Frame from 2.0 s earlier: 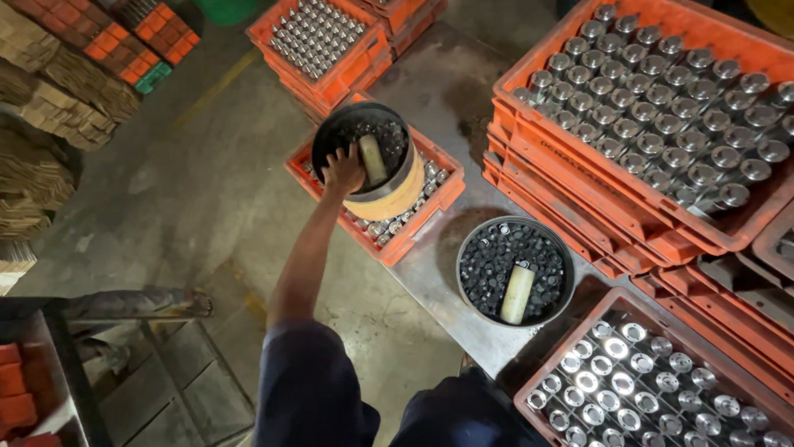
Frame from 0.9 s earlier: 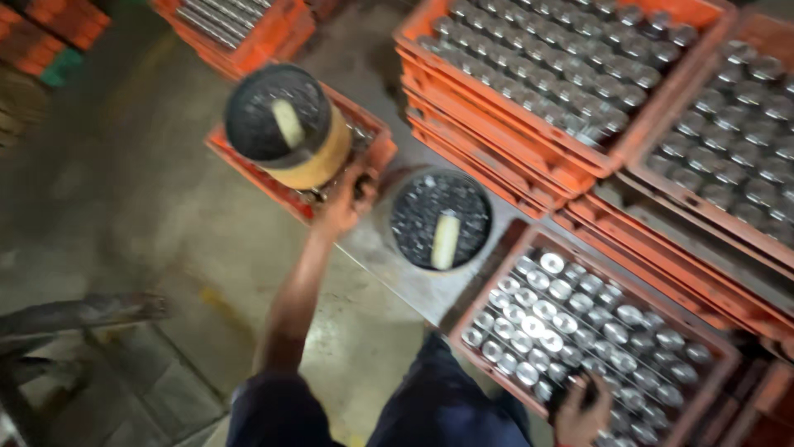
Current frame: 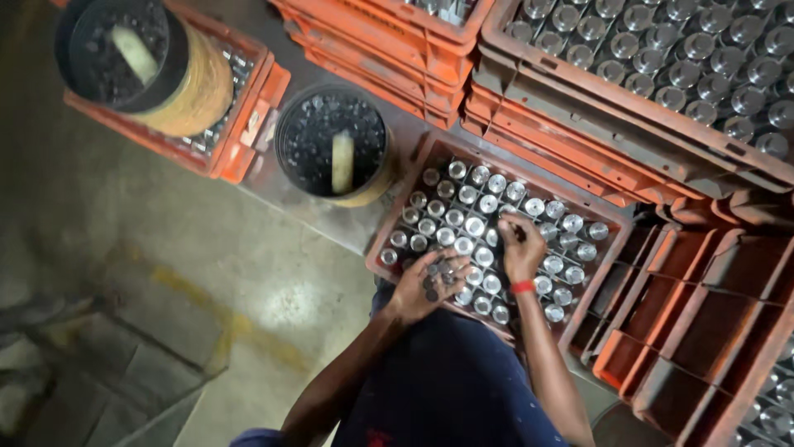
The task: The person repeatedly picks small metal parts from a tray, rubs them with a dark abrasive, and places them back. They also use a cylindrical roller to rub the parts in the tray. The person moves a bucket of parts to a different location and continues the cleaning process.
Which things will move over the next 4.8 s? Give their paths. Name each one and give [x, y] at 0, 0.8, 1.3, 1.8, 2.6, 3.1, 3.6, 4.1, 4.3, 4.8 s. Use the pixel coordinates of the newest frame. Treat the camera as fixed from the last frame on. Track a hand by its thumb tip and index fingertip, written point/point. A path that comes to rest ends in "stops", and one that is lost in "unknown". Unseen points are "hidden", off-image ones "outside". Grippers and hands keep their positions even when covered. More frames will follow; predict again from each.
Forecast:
handful of small dark discs: [440, 274] [463, 248] [437, 266] [425, 247] [460, 253] [431, 254] [458, 254] [457, 263] [458, 261] [447, 256]
left hand: [433, 252]/[453, 253] [450, 218]/[487, 209] [431, 235]/[463, 228] [411, 222]/[442, 210] [448, 229]/[484, 225] [416, 232]/[450, 222] [442, 229]/[484, 225] [456, 239]/[486, 239] [452, 242]/[478, 238] [432, 231]/[473, 231]
right hand: [499, 216]/[504, 212] [487, 265]/[494, 251] [505, 240]/[515, 231] [499, 174]/[508, 175] [501, 263]/[505, 259] [518, 187]/[524, 190] [486, 259]/[496, 242] [482, 264]/[484, 253] [506, 251]/[510, 239] [529, 219]/[537, 217]

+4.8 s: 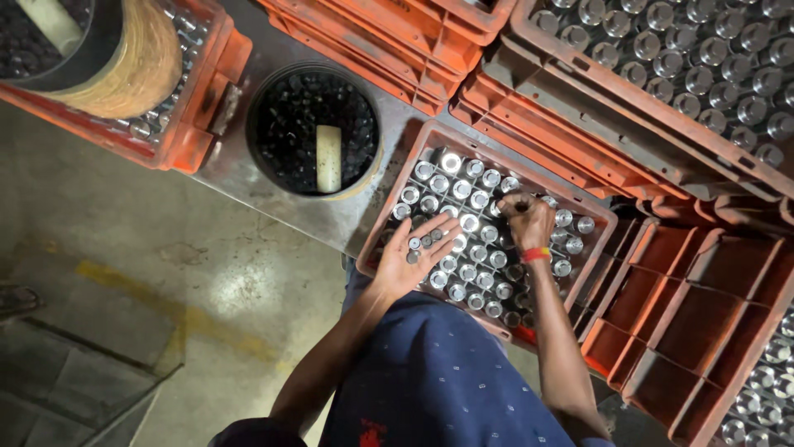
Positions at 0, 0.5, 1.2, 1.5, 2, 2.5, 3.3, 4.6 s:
handful of small dark discs: [423, 243] [440, 255] [423, 249] [432, 249] [438, 262] [431, 255] [445, 261] [441, 271]
left hand: [407, 217]/[448, 216] [427, 219]/[472, 232] [412, 217]/[456, 221] [413, 215]/[463, 221] [431, 225]/[478, 241] [420, 215]/[471, 227] [435, 221]/[486, 239] [433, 223]/[477, 243]
right hand: [500, 201]/[507, 198] [461, 260]/[462, 244] [509, 175]/[515, 174] [501, 214]/[505, 208] [493, 258]/[493, 255] [514, 207]/[516, 206] [479, 262]/[482, 250] [461, 267]/[458, 255]

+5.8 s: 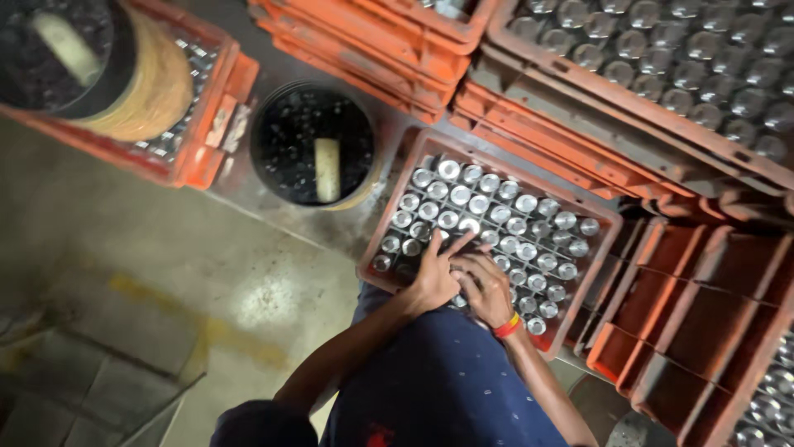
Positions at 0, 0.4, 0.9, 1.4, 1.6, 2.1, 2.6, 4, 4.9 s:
handful of small dark discs: hidden hidden hidden hidden hidden [47, 65] [464, 272] [461, 285] [458, 280]
left hand: [434, 230]/[475, 232] [422, 231]/[459, 233] [367, 214]/[379, 207] [100, 60]/[71, 44] [113, 41]/[78, 32] outside [470, 242]/[476, 250] [475, 267]/[482, 255] [470, 268]/[478, 258]
right hand: [462, 269]/[461, 259] [556, 206]/[562, 204] [583, 220]/[585, 218] [565, 267]/[570, 260] [557, 266]/[563, 264] [549, 270]/[553, 265] [474, 264]/[478, 245] [485, 269]/[480, 263] [509, 262]/[509, 254]

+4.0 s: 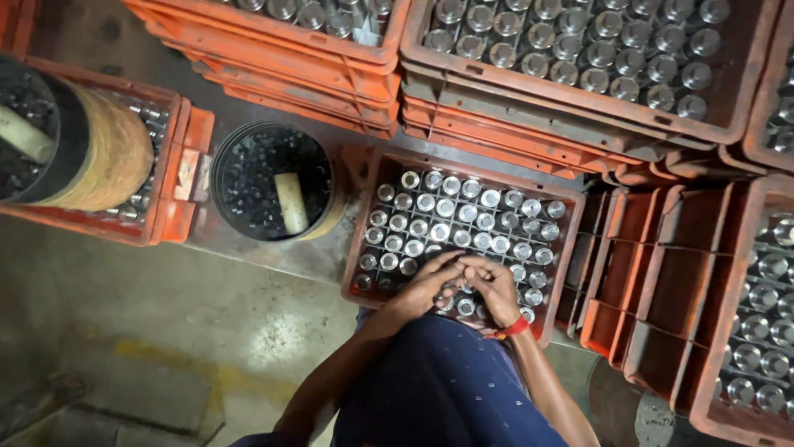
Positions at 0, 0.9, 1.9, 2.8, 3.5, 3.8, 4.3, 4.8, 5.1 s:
cream cylindrical roller: [292, 202] [292, 202] [292, 202] [292, 202] [292, 202] [292, 202] [292, 202] [297, 185] [470, 259]
handful of small dark discs: [449, 289] [445, 285] [440, 284] [432, 286] [178, 211] outside hidden hidden hidden
left hand: [458, 268]/[464, 256] [453, 270]/[460, 259] [448, 267]/[459, 257] [436, 261]/[444, 271] [125, 184]/[156, 192] outside [221, 150]/[193, 141] [325, 201]/[296, 180] [470, 280]/[468, 234]
right hand: [469, 269]/[464, 263] [491, 257]/[490, 250] [517, 248]/[516, 245] [560, 189]/[574, 198] [558, 220]/[578, 219] [555, 220]/[574, 216] [558, 219]/[577, 222] [551, 233]/[575, 224] [478, 265]/[505, 222]

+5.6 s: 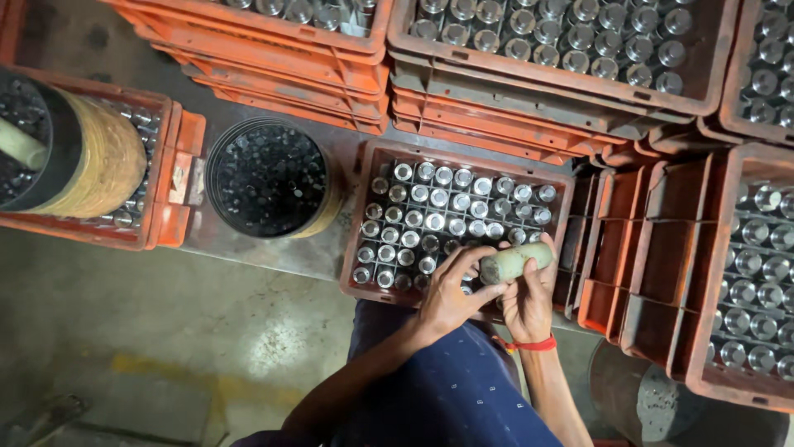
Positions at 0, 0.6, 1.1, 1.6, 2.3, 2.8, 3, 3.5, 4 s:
cream cylindrical roller: [516, 262] [565, 288] [525, 309] [537, 306] [558, 274] [566, 262] [580, 241] [584, 222] [553, 218]
left hand: [501, 289]/[491, 250] [364, 219]/[341, 204] [374, 192]/[362, 192] [375, 185]/[367, 195] [377, 187]/[368, 193] [382, 190]/[381, 183] [383, 188]/[372, 192] [380, 192]/[362, 181] [380, 192]/[350, 181]
right hand: [537, 261]/[543, 233] [550, 289]/[600, 272] [516, 310]/[530, 301] [538, 300]/[560, 286] [551, 278]/[580, 262] [560, 257]/[593, 240] [559, 241]/[585, 228] [565, 218]/[606, 200] [560, 206]/[593, 186]

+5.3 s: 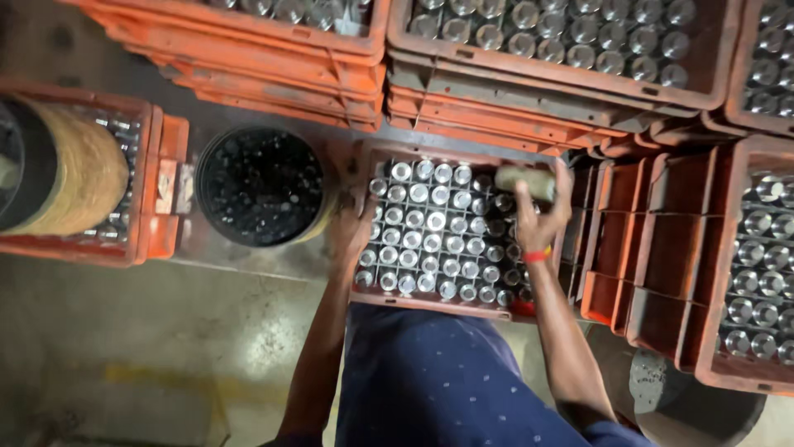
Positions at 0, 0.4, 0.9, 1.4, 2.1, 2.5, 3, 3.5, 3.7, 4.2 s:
cream cylindrical roller: [526, 183] [526, 204] [521, 215] [518, 237] [495, 262] [484, 289] [493, 289] [469, 250] [454, 249] [458, 236]
left hand: [378, 195]/[357, 188] [379, 191]/[360, 193] [381, 191]/[363, 193] [378, 184]/[355, 184] [373, 188]/[377, 173] [378, 181]/[363, 190] [383, 186]/[358, 178] [389, 185]/[369, 183] [390, 184]/[370, 183] [391, 196]/[371, 197]
right hand: [500, 181]/[518, 166] [530, 195]/[564, 174] [509, 212]/[535, 191] [501, 237]/[524, 217] [486, 271]/[500, 254] [480, 290]/[495, 277] [484, 295]/[502, 285] [453, 257]/[469, 239] [447, 262]/[456, 242] [454, 238]/[464, 220]

